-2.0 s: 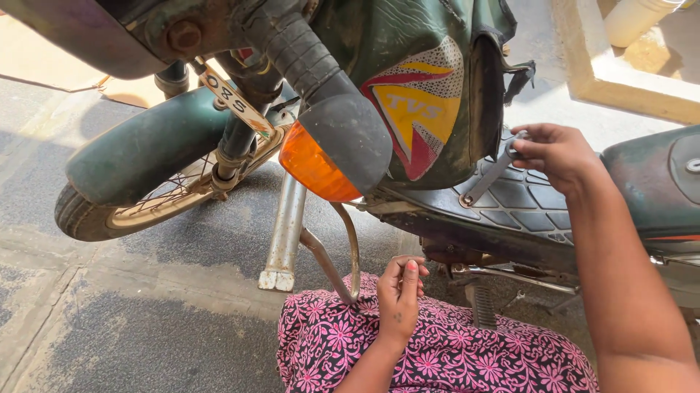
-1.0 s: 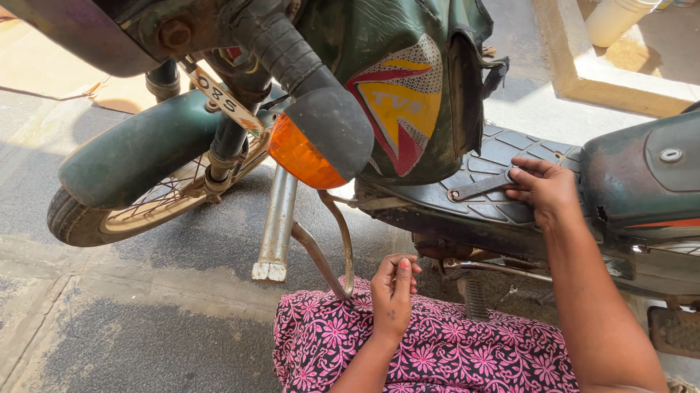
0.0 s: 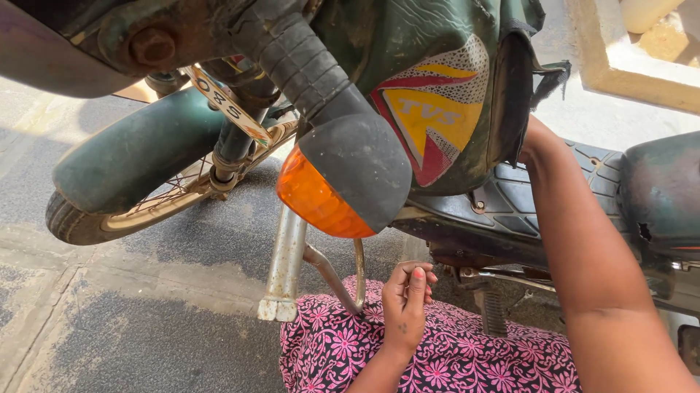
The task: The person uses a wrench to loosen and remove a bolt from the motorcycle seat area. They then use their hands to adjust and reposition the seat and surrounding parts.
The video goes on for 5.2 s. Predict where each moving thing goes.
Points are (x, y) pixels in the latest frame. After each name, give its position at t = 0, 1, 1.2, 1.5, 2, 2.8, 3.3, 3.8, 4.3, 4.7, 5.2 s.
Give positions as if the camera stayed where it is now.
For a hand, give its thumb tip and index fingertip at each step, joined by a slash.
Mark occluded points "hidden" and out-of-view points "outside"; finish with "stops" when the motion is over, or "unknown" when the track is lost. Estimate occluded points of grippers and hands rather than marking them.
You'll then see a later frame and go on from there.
flat metal wrench: hidden (519, 195) (520, 196) (516, 192) (529, 192) (529, 195) (519, 195) (508, 185) (510, 179) (512, 173) (532, 219)
left hand: (420, 270)/(432, 270) (427, 269)/(437, 270) (428, 270)/(439, 270) (427, 272)/(439, 271) (432, 272)/(442, 271) (431, 274)/(442, 273) (426, 278)/(437, 276) (422, 276)/(435, 276) (420, 275)/(433, 276) (424, 281)/(437, 281) (424, 287)/(437, 287)
right hand: (476, 118)/(464, 114) (568, 182)/(580, 177) (567, 184)/(579, 182) (557, 181)/(567, 178) (561, 181)/(573, 172) (562, 185)/(565, 177) (551, 183)/(557, 177) (530, 156)/(531, 147) (491, 121)/(483, 115) (545, 140)/(545, 121) (581, 230)/(593, 225)

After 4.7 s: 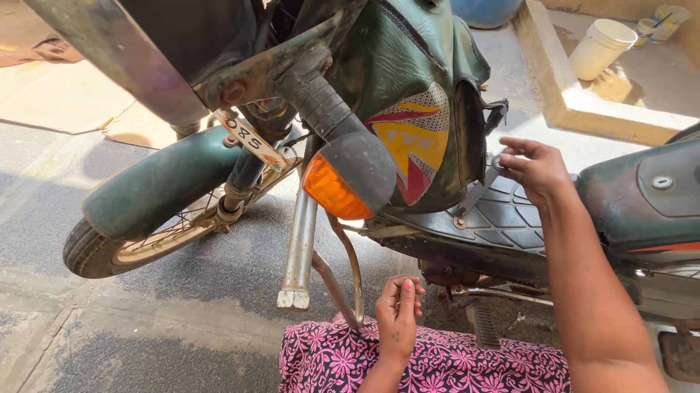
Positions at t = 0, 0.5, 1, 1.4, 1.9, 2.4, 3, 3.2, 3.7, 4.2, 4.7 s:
flat metal wrench: (478, 188) (498, 226) (488, 234) (487, 241) (490, 251) (483, 250) (486, 248) (489, 243) stops
right hand: (500, 159)/(499, 144) (539, 232)/(548, 227) (508, 267)/(519, 245) (502, 272)/(507, 256) (502, 285)/(512, 265) (498, 285)/(505, 265) (502, 281)/(513, 259) (511, 270)/(519, 248) (511, 270)/(519, 247) (516, 256)/(521, 233) (515, 264)/(519, 249)

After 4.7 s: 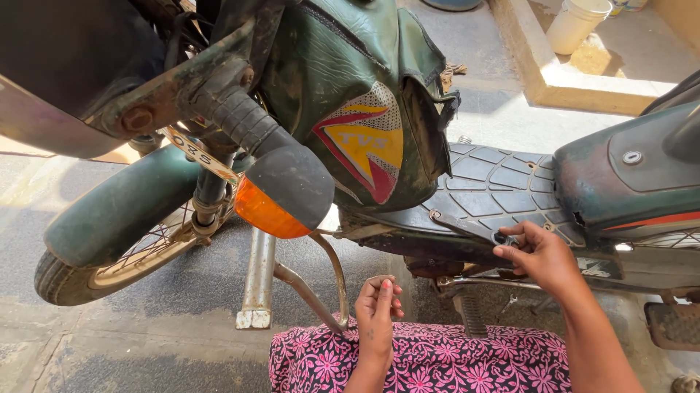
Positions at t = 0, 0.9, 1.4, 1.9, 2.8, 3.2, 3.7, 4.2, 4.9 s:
flat metal wrench: (468, 228) (465, 230) (469, 226) (467, 214) (441, 194) (468, 185) (464, 191) (459, 191) (453, 189)
left hand: (387, 283)/(395, 282) (388, 282)/(395, 281) (386, 282)/(393, 280) (386, 280)/(393, 277) (386, 273)/(393, 271) (394, 272)/(400, 271) (399, 267)/(404, 265) stops
right hand: (495, 252)/(500, 236) (494, 248)/(496, 236) (497, 243)/(501, 229) (495, 217)/(497, 203) (439, 144)/(436, 141) (493, 154)/(490, 143) (493, 165)/(490, 154) (483, 164)/(480, 154) (467, 165)/(467, 154)

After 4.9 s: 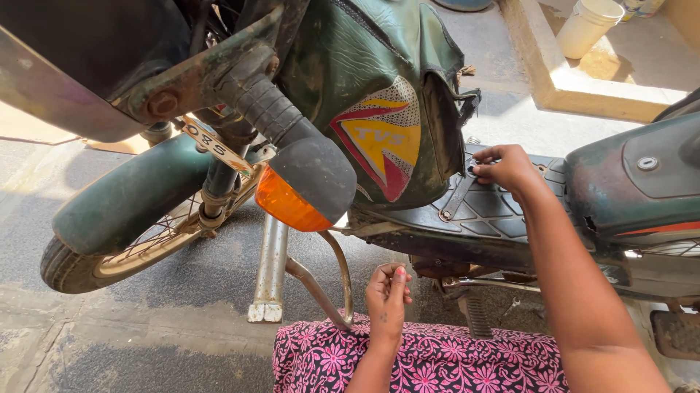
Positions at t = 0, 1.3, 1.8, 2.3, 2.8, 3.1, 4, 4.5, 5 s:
flat metal wrench: (459, 193) (457, 189) (469, 190) (474, 200) (475, 207) (472, 198) (461, 184) (479, 200) (480, 202)
right hand: (475, 169)/(475, 158) (466, 153)/(461, 140) (491, 164)/(491, 153) (502, 180)/(508, 169) (498, 195)/(508, 183) (490, 183)/(495, 169) (464, 149)/(461, 136) (511, 183)/(515, 168) (511, 188)/(518, 177)

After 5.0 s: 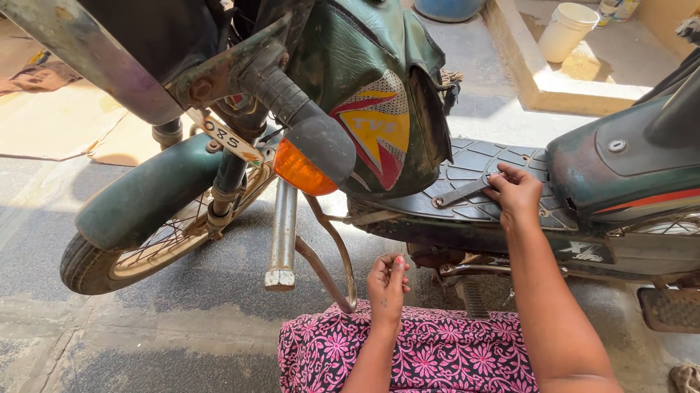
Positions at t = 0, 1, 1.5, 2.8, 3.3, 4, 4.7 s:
flat metal wrench: (466, 191) (465, 195) (467, 202) (462, 215) (467, 208) (460, 188) (436, 184)
left hand: (400, 258)/(405, 258) (399, 259)/(403, 257) (398, 259)/(402, 258) (396, 260)/(400, 259) (392, 257)/(397, 255) (389, 252)/(393, 251) (387, 249)/(391, 248)
right hand: (493, 175)/(499, 165) (491, 183)/(496, 173) (494, 212)/(501, 192) (487, 232)/(496, 220) (494, 219)/(501, 205) (485, 184)/(483, 164) (432, 136)/(428, 130)

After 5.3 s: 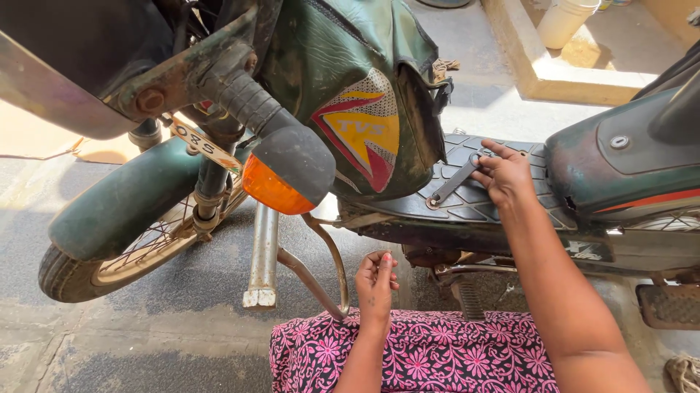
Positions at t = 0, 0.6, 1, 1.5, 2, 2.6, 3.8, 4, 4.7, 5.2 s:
flat metal wrench: (455, 181) (455, 182) (453, 183) (451, 180) (434, 191) (436, 185) (464, 192) (463, 192) (448, 182) hidden
right hand: (483, 158)/(483, 143) (478, 159)/(479, 145) (473, 163)/(478, 149) (460, 154)/(461, 144) (419, 124)/(410, 125) (435, 141)/(429, 131) (491, 173)/(493, 161) (488, 174)/(489, 162) (453, 153)/(451, 145) (421, 128)/(410, 131)

